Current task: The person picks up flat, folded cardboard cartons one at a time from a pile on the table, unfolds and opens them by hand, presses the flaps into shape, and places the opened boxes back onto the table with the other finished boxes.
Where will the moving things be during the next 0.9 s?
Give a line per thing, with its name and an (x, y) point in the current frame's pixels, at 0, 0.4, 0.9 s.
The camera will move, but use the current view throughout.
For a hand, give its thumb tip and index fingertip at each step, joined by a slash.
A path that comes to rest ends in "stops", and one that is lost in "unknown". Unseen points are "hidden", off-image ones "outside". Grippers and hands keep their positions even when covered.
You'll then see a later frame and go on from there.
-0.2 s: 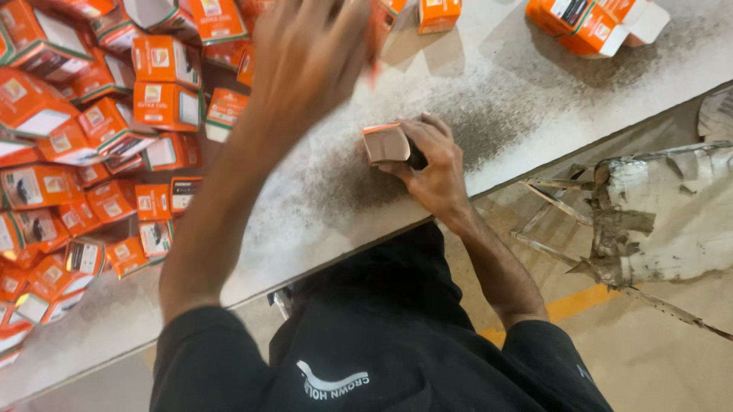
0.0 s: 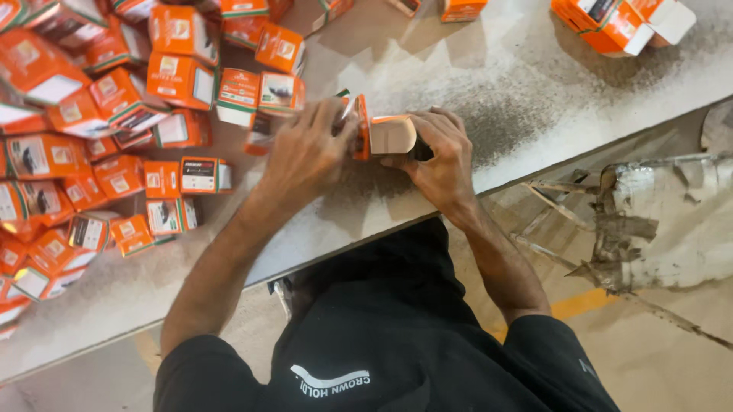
flat orange packet: (360, 127) (341, 151) (375, 150)
left hand: (349, 149)/(350, 117) (346, 167)/(329, 156) (367, 173)/(373, 141)
right hand: (383, 162)/(399, 119) (373, 168)/(393, 130) (373, 167)/(384, 124)

